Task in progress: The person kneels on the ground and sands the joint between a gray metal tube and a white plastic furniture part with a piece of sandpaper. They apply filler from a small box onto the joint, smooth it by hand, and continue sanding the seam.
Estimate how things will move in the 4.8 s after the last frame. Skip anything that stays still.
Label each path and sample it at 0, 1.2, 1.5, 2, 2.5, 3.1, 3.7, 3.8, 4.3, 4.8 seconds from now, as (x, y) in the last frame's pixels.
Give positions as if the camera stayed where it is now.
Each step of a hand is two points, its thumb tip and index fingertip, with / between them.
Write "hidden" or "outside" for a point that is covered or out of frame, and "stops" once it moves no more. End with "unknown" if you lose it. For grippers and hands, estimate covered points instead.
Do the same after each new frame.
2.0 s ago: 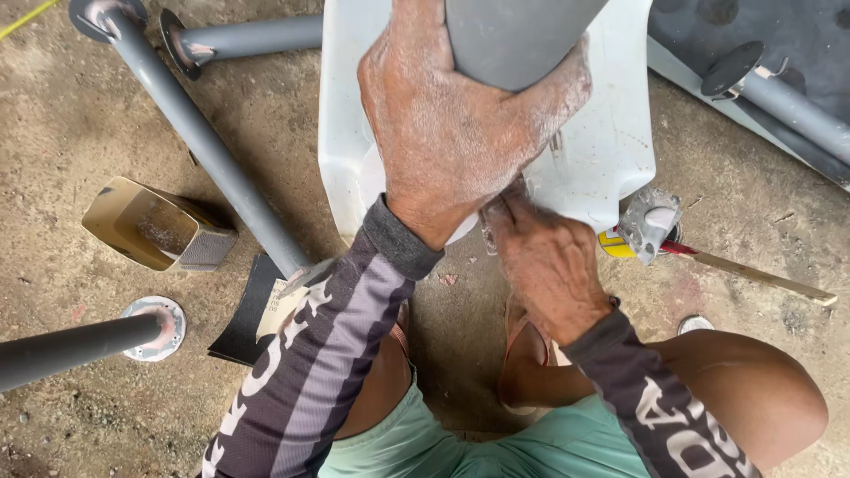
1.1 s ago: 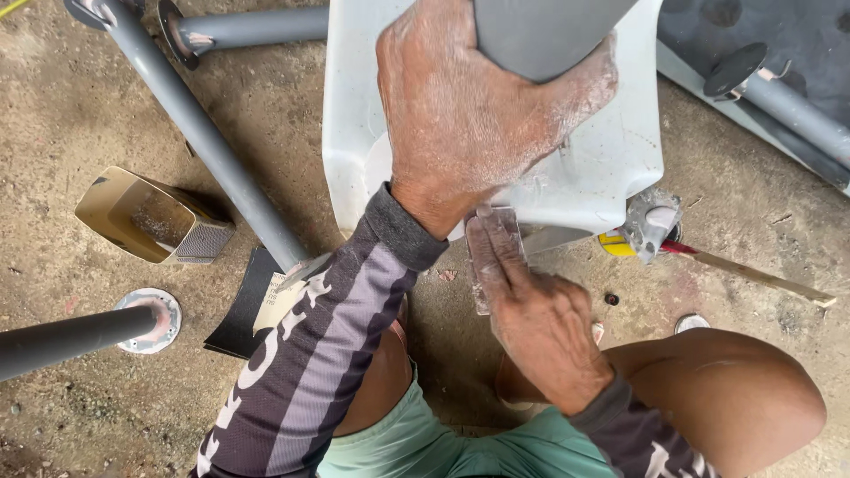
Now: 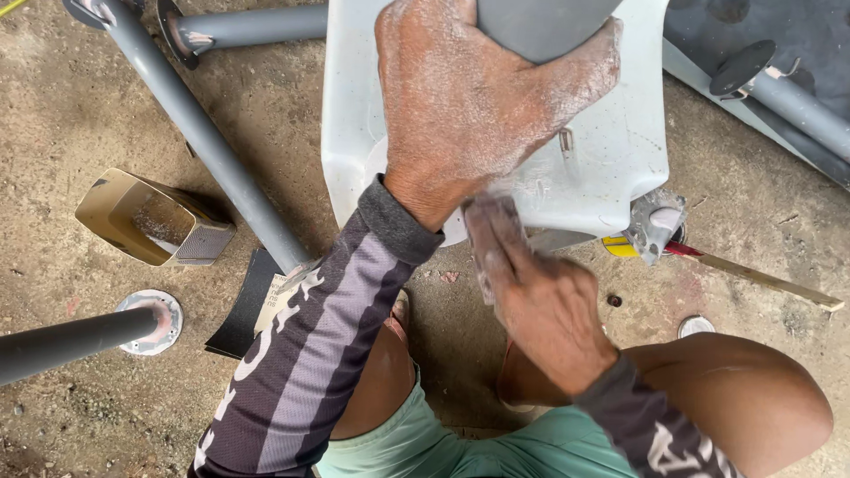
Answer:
gray metal tube with round flange: (542, 33) (547, 34) (537, 33) (530, 32) (534, 30) (480, 19) (407, 25) (382, 13) (366, 56) (392, 71)
folded piece of sandpaper: (491, 246) (504, 217) (478, 268) (476, 260) (492, 244) (483, 251) (506, 234) (494, 258) (500, 224) (507, 189)
left hand: (614, 63)/outside (620, 56)/outside (614, 54)/(543, 0) (626, 59)/(540, 0) (605, 66)/outside (565, 48)/outside (492, 26)/outside (474, 12)/outside outside outside
right hand: (505, 251)/(482, 205) (513, 232)/(500, 197) (497, 300)/(470, 256) (481, 281)/(465, 244) (494, 265)/(477, 218) (479, 282)/(475, 239) (506, 255)/(513, 200) (493, 277)/(485, 208) (489, 250)/(494, 195) (494, 215)/(509, 148)

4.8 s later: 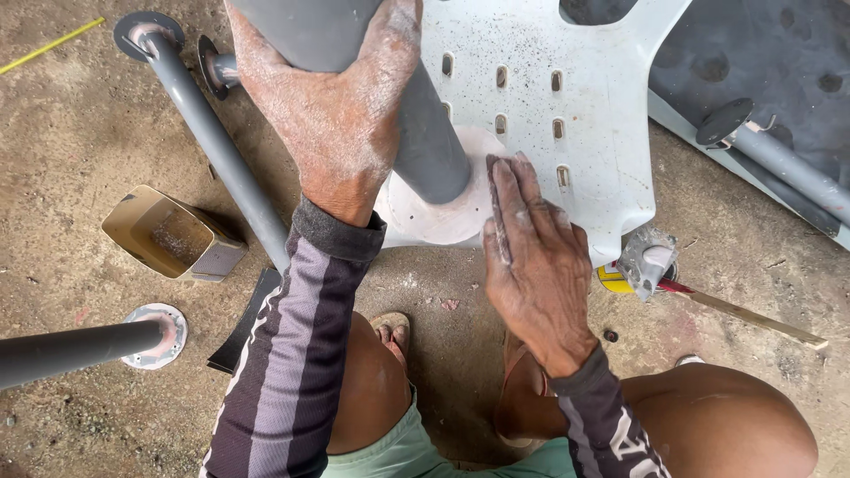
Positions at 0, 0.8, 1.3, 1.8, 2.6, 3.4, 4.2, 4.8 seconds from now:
gray metal tube with round flange: (405, 100) (372, 52) (343, 62) (405, 51) (396, 54) (417, 43) (442, 71) (527, 95)
folded piece of sandpaper: (502, 210) (487, 253) (519, 184) (457, 310) (504, 202) (495, 185) (485, 299) (443, 290)
left hand: (408, 34)/outside (450, 45)/outside (430, 38)/outside (485, 41)/(395, 6) (471, 34)/(381, 10) (493, 27)/outside (504, 73)/(429, 37) (604, 127)/(552, 31)
right hand: (490, 234)/(504, 173) (474, 268)/(488, 217) (516, 204)/(524, 168) (459, 334)/(459, 277) (475, 231)/(512, 175) (481, 216)/(507, 166) (486, 328)/(477, 273) (464, 313)/(425, 262)

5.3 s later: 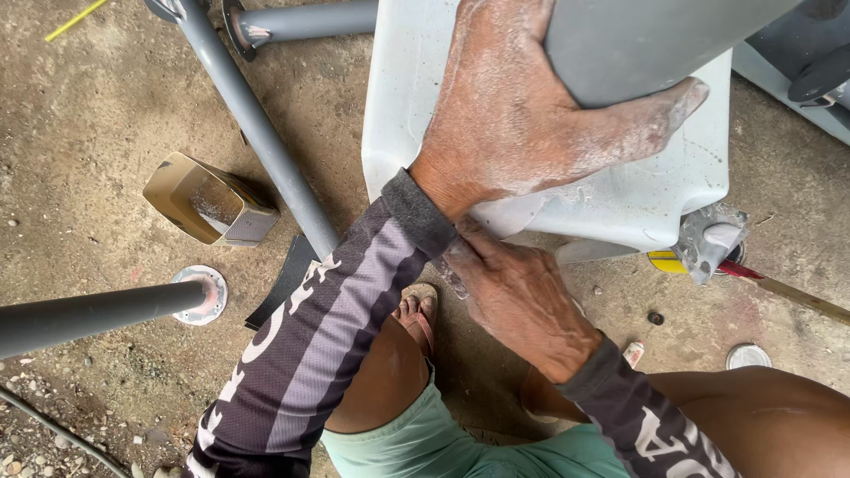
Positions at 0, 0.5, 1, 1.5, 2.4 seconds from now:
gray metal tube with round flange: (618, 60) (634, 70) (595, 72) (572, 84) (586, 82)
folded piece of sandpaper: (454, 266) (480, 267) (452, 270) (457, 285) (464, 272)
left hand: (659, 119)/outside (647, 146)/outside (639, 130)/outside (656, 143)/(618, 7) (640, 132)/outside
right hand: (479, 273)/(461, 246) (519, 279)/(459, 244) (480, 286)/(457, 246) (475, 293)/(455, 243) (480, 287)/(454, 245)

